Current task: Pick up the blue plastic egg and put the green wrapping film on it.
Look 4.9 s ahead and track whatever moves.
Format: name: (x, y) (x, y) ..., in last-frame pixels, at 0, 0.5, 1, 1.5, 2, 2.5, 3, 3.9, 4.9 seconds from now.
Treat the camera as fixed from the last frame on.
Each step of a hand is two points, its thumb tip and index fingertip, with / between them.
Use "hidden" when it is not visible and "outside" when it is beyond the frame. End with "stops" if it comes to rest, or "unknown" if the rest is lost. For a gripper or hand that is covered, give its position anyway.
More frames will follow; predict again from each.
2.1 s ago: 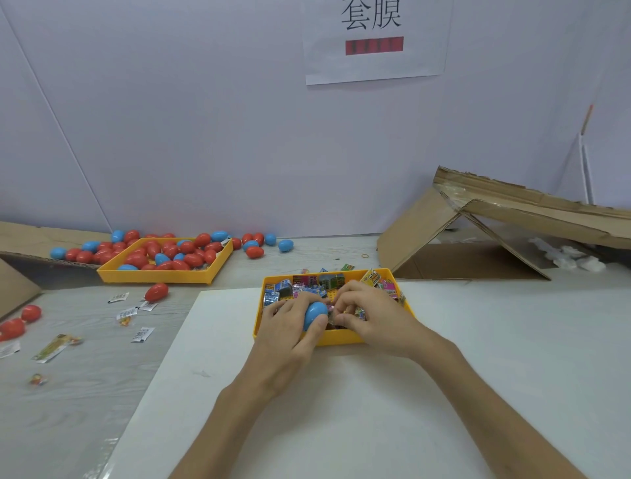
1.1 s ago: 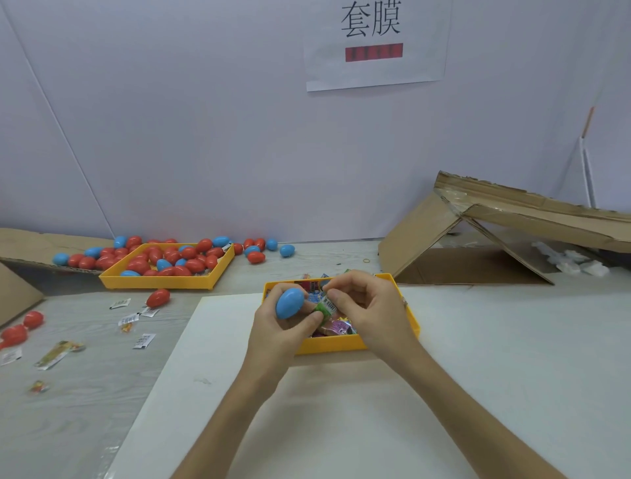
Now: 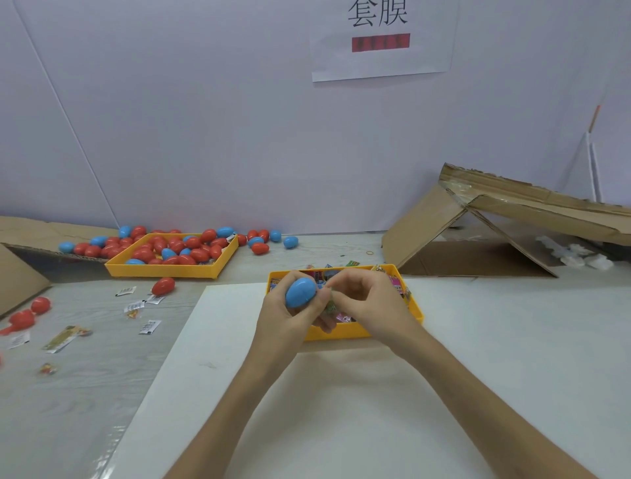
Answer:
blue plastic egg: (301, 292) (288, 291) (285, 292) (296, 297) (283, 291) (274, 290) (287, 276) (311, 279) (306, 286)
green wrapping film: (330, 307) (335, 295) (331, 293) (342, 295) (332, 299) (318, 292) (336, 283) (327, 269) (320, 277)
left hand: (331, 290)/(320, 293) (326, 296)/(313, 301) (329, 299)/(312, 302) (330, 307)/(318, 307) (325, 300)/(305, 301) (313, 289)/(304, 295) (281, 263)/(304, 269) (312, 282)/(309, 263) (310, 279)/(308, 273)
right hand: (325, 292)/(324, 294) (332, 290)/(332, 286) (327, 289)/(332, 286) (351, 298)/(361, 291) (331, 297)/(367, 302) (310, 296)/(318, 301) (335, 280)/(341, 286) (351, 275)/(330, 263) (349, 286)/(320, 279)

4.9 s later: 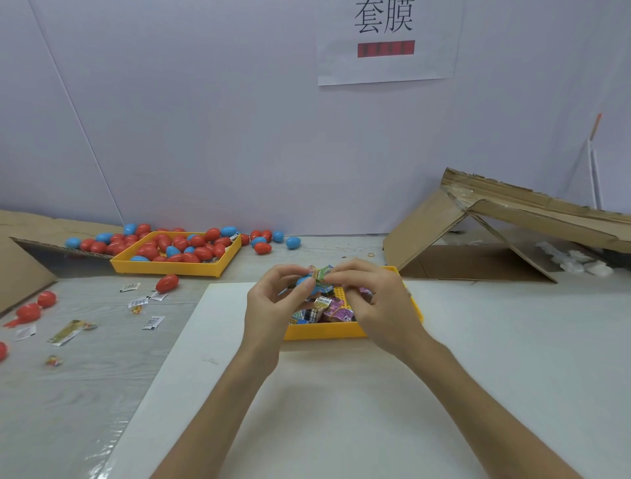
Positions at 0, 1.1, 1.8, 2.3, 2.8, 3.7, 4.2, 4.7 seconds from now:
blue plastic egg: (309, 284) (312, 281) (308, 275) (306, 276) (308, 277) (322, 281) (326, 283) (331, 286)
green wrapping film: (322, 277) (320, 277) (321, 272) (318, 272) (321, 276) (325, 281) (327, 283) (332, 286)
left hand: (313, 278)/(311, 272) (305, 272)/(312, 265) (305, 274)/(308, 258) (308, 274)/(307, 257) (307, 276)/(310, 261) (316, 282)/(322, 264) (321, 286)/(329, 264) (322, 289)/(329, 270)
right hand: (350, 286)/(322, 278) (354, 286)/(324, 279) (354, 285)/(325, 276) (346, 288)/(318, 279) (367, 274)/(344, 266) (334, 271)/(318, 272) (336, 274)/(318, 275) (332, 281)/(313, 277)

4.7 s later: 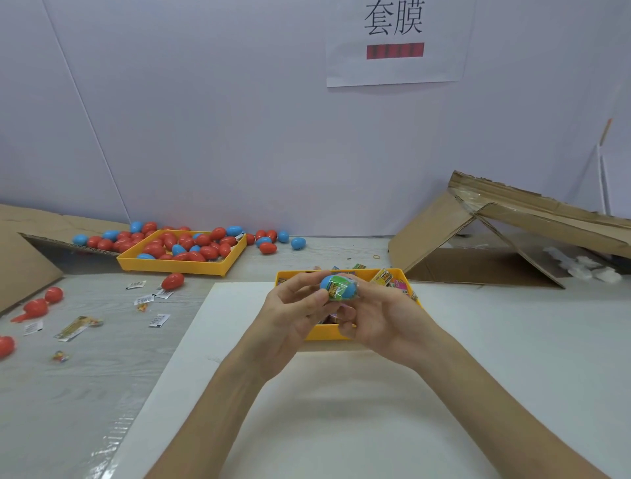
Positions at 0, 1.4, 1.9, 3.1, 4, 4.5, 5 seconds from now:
blue plastic egg: (338, 287) (344, 290) (328, 277) stops
green wrapping film: (339, 287) (340, 290) (325, 271) (328, 272) (322, 274) (324, 275) (327, 276)
left hand: (330, 290)/(337, 271) (333, 287)/(347, 271) (318, 277)/(334, 275) (323, 280)/(340, 281) (332, 279)/(343, 274) (321, 277)/(340, 276) (328, 279)/(342, 278)
right hand: (340, 282)/(320, 278) (343, 274)/(330, 281) (329, 292)/(336, 261) (339, 289)/(340, 262) (334, 294)/(331, 264) (336, 290)/(336, 264) (335, 291)/(339, 267)

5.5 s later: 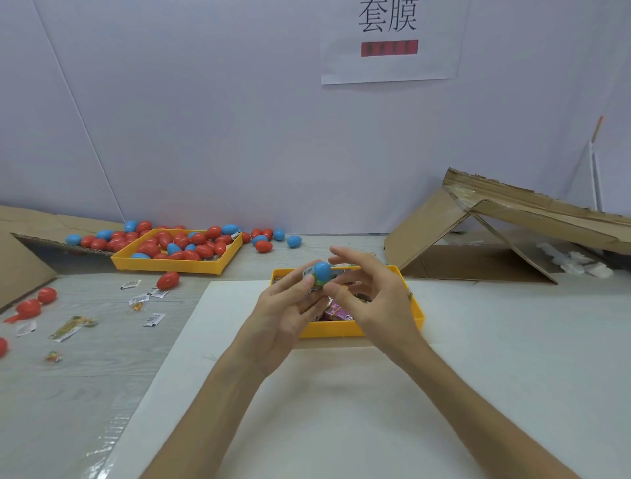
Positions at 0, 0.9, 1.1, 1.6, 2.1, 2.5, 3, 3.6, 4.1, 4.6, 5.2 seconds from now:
blue plastic egg: (318, 274) (325, 281) (324, 281) (322, 284) (322, 288) (319, 282) (322, 278) (328, 285) (331, 282) (349, 294) (354, 304)
green wrapping film: (314, 276) (324, 282) (319, 281) (318, 284) (319, 288) (321, 279) (322, 277) (329, 281) (332, 280) (352, 292) (357, 302)
left hand: (314, 275)/(329, 260) (310, 275)/(322, 265) (308, 271)/(323, 268) (308, 273)/(321, 274) (310, 273)/(321, 277) (316, 282)/(313, 274) (319, 285)/(318, 265) (328, 283)/(330, 268) (319, 278)/(334, 260) (343, 291)/(344, 289) (343, 301)/(350, 295)
right hand: (327, 284)/(332, 247) (322, 290)/(321, 263) (317, 298)/(321, 262) (316, 299)/(321, 270) (322, 291)/(318, 268) (315, 296)/(325, 268) (318, 295)/(327, 262) (320, 294)/(320, 270) (318, 294)/(329, 245) (323, 292)/(348, 304) (331, 299)/(360, 318)

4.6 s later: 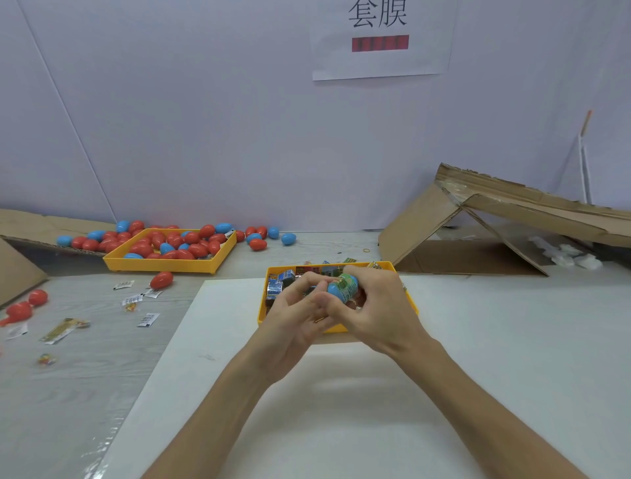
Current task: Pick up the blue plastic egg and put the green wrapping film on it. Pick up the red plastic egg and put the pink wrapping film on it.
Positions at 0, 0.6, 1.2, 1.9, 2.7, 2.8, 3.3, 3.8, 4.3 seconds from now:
blue plastic egg: (342, 289) (347, 299) (329, 291) (322, 282) (503, 196) (536, 201) hidden hidden hidden
green wrapping film: (345, 287) (350, 297) (330, 288) (324, 280) (503, 196) (536, 201) hidden hidden hidden
left hand: (336, 287)/(338, 284) (336, 297)/(344, 291) (324, 283)/(341, 282) (310, 271)/(324, 272) (283, 269)/(302, 281) (283, 269)/(302, 282) (288, 270)/(303, 279) (251, 271)/(262, 266) (172, 277)/(167, 271)
right hand: (316, 288)/(342, 300) (324, 295)/(353, 313) (310, 298)/(318, 282) (319, 293)/(317, 269) (458, 195)/(419, 195) (451, 207)/(423, 199) (382, 263)/(369, 272) (337, 304)/(326, 307) (355, 303)/(335, 304)

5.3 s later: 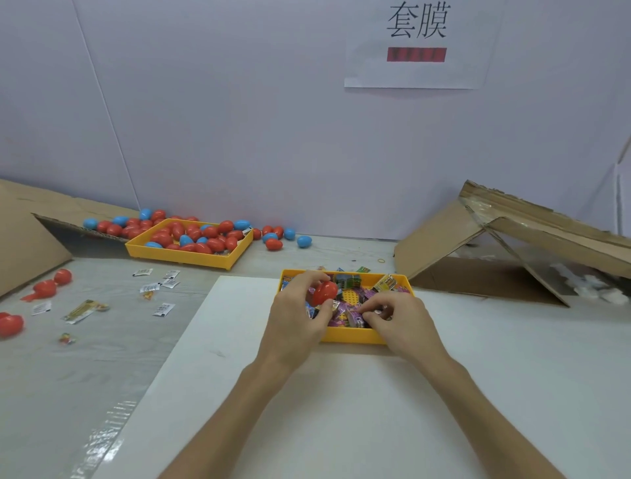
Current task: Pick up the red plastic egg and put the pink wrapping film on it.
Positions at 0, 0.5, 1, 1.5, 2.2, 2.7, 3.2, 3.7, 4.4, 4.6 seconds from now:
red plastic egg: (323, 292) (342, 299) (349, 308) (370, 316) (372, 332) (342, 303) (334, 307) (328, 306) (337, 317) (333, 313)
pink wrapping film: hidden hidden hidden hidden (378, 298) (370, 292) (357, 298) (357, 294) (362, 304) (361, 304)
left hand: (333, 300)/(330, 278) (347, 302)/(350, 281) (350, 308)/(354, 291) (367, 317)/(377, 297) (374, 329)/(376, 319) (341, 298)/(366, 288) (355, 304)/(355, 300) (348, 298)/(352, 302) (356, 309)/(363, 312) (353, 307)/(357, 313)
right hand: (363, 312)/(357, 314) (366, 302)/(361, 306) (369, 312)/(360, 317) (375, 302)/(367, 305) (384, 292)/(378, 295) (374, 304)/(362, 287) (354, 298)/(354, 307) (355, 304)/(354, 299) (362, 300)/(352, 291) (368, 300)/(351, 288)

